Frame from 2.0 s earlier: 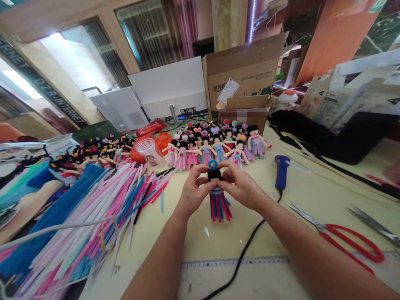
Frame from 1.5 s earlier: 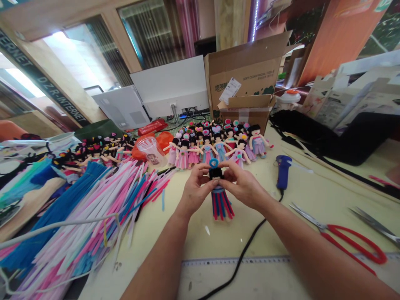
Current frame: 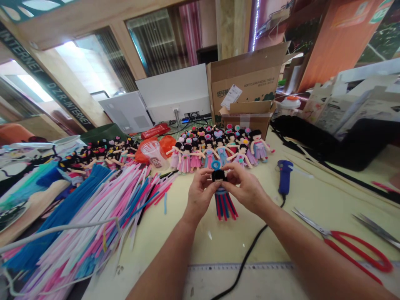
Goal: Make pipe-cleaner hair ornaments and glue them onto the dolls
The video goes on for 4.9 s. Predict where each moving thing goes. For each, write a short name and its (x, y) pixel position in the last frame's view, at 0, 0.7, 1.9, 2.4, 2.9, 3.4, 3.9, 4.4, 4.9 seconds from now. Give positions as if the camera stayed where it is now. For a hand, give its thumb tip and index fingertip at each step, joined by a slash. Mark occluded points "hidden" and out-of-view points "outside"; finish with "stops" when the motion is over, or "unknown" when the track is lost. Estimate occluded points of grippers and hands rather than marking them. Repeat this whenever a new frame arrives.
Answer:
pipe-cleaner doll with blue and red striped skirt and blue hair ornament: (221, 192) (221, 190) (220, 191) (218, 191) (226, 199) stops
left hand: (221, 183)/(212, 173) (221, 181)/(212, 174) (220, 181)/(212, 176) (219, 180)/(210, 175) (231, 191)/(225, 182) (230, 189)/(224, 182) (229, 187)/(223, 181) (229, 189)/(223, 181) (230, 191)/(225, 183)
right hand: (222, 184)/(220, 172) (222, 182)/(221, 172) (222, 183)/(221, 177) (221, 181)/(220, 175) (230, 174)/(233, 176) (231, 175)/(231, 176) (231, 173)/(230, 178) (230, 174)/(230, 178) (231, 176)/(231, 180)

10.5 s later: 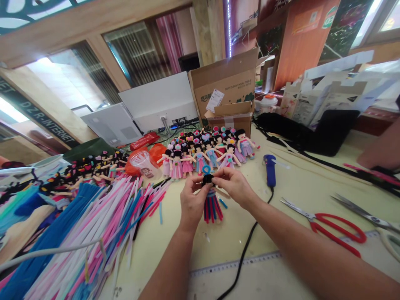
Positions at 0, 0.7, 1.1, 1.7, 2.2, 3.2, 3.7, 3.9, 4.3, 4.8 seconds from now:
pipe-cleaner doll with blue and red striped skirt and blue hair ornament: (211, 194) (210, 195) (210, 195) (210, 195) (221, 202) (218, 199) (214, 195) stops
left hand: (210, 184)/(204, 180) (210, 185)/(204, 181) (211, 184)/(204, 180) (211, 184)/(203, 180) (224, 193)/(216, 186) (220, 189)/(211, 182) (214, 188)/(209, 180) stops
right hand: (211, 180)/(214, 179) (212, 181)/(215, 181) (211, 181)/(215, 180) (211, 180)/(215, 180) (219, 169)/(219, 172) (218, 167)/(217, 174) (214, 177)/(214, 178) (215, 178)/(217, 177) stops

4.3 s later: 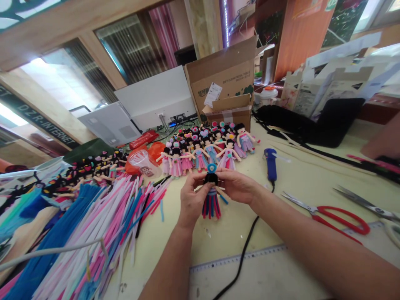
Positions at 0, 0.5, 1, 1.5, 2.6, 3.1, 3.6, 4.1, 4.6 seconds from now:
left hand: (212, 184)/(208, 176) (212, 184)/(206, 176) (212, 184)/(207, 177) (213, 184)/(208, 177) (214, 184)/(208, 177) (218, 187)/(211, 179) (218, 187)/(211, 179) (214, 183)/(205, 177) (220, 187)/(213, 180)
right hand: (215, 176)/(215, 174) (215, 176)/(213, 174) (216, 178)/(214, 173) (217, 178)/(216, 174) (216, 176)/(217, 174) (217, 173)/(217, 173) (216, 172)/(217, 175) (215, 165)/(214, 172) (216, 169)/(219, 172)

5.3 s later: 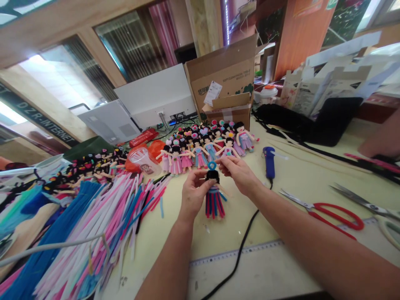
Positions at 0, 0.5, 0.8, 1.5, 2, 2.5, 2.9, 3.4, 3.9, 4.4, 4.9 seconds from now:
pipe-cleaner doll with blue and red striped skirt and blue hair ornament: (214, 190) (215, 192) (215, 191) (214, 193) (213, 199) (214, 195) (216, 182) (210, 178) (208, 182) (205, 187) (205, 187)
left hand: (215, 180)/(208, 174) (218, 183)/(210, 176) (217, 182)/(210, 176) (195, 172)/(200, 176) (195, 174)/(200, 176) (189, 170)/(198, 172) (202, 176)/(213, 178) (209, 180)/(207, 174) (201, 174)/(199, 171) stops
right hand: (218, 158)/(216, 163) (215, 164)/(220, 168) (216, 161)/(219, 167) (205, 185)/(208, 181) (204, 192)/(208, 190) (206, 185)/(208, 183) (210, 171)/(214, 170) (210, 177)/(210, 173) (211, 186)/(210, 181) (202, 188)/(206, 183) (204, 186)/(207, 184)

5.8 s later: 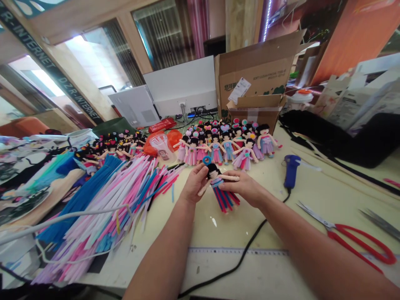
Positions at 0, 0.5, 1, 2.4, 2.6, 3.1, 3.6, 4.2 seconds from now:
pipe-cleaner doll with blue and red striped skirt and blue hair ornament: (218, 183) (217, 184) (219, 185) (224, 171) (214, 166) (220, 158) (219, 156) (224, 154)
left hand: (209, 167)/(211, 165) (204, 164)/(213, 164) (207, 167)/(216, 166) (224, 176)/(222, 171) (214, 170)/(212, 166) (220, 160)/(217, 156) (218, 158)/(212, 155) (223, 149)/(217, 146)
right hand: (218, 187)/(220, 184) (218, 188)/(217, 183) (220, 188)/(216, 182) (226, 170)/(227, 164) (235, 162)/(234, 162) (231, 171)/(229, 172) (230, 173)/(227, 174) (243, 159)/(237, 157)

